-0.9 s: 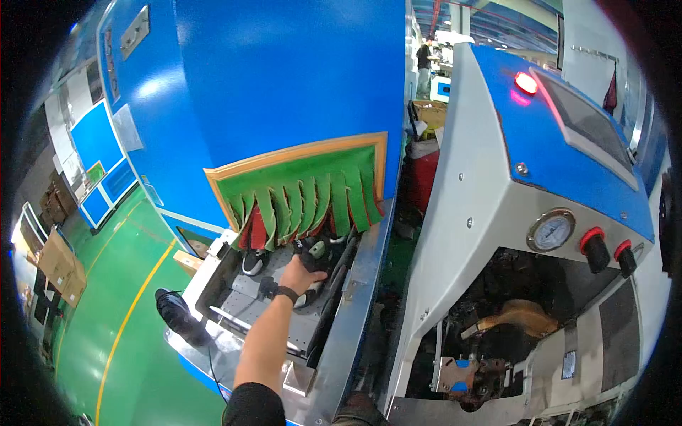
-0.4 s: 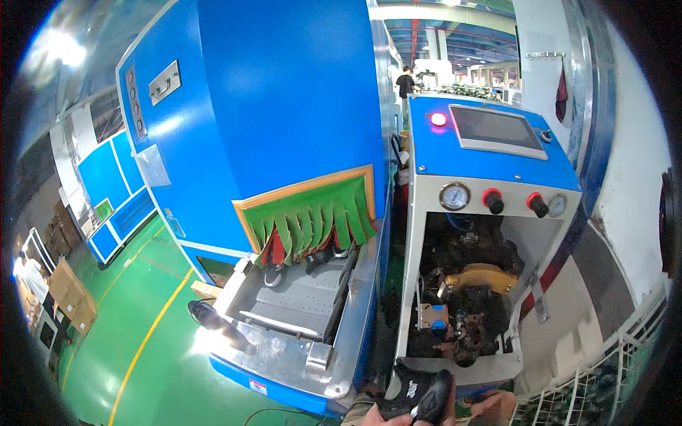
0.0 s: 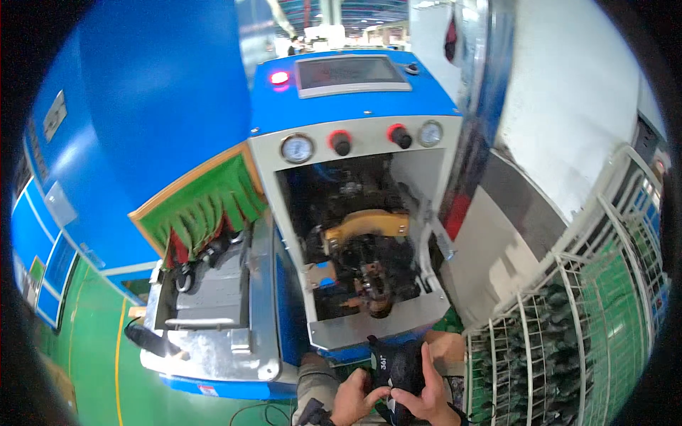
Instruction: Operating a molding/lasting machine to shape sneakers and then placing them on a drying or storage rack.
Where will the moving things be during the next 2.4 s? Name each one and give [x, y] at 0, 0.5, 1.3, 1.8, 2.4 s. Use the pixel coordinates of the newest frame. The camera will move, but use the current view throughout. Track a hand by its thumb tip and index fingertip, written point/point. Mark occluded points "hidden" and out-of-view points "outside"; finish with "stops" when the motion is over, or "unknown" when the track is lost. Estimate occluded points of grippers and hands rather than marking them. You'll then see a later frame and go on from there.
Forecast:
black sneaker with white stripes on a green last: [397, 375] [425, 329] [400, 273] [419, 348] [408, 271]
left hand: [389, 389]/[367, 380] [342, 337]/[353, 354] [370, 361]/[370, 369] [401, 380]/[386, 373] [366, 361]/[368, 363]
right hand: [399, 388]/[424, 347] [436, 327]/[438, 286] [391, 276]/[392, 230] [432, 335]/[421, 321] [404, 279]/[412, 228]

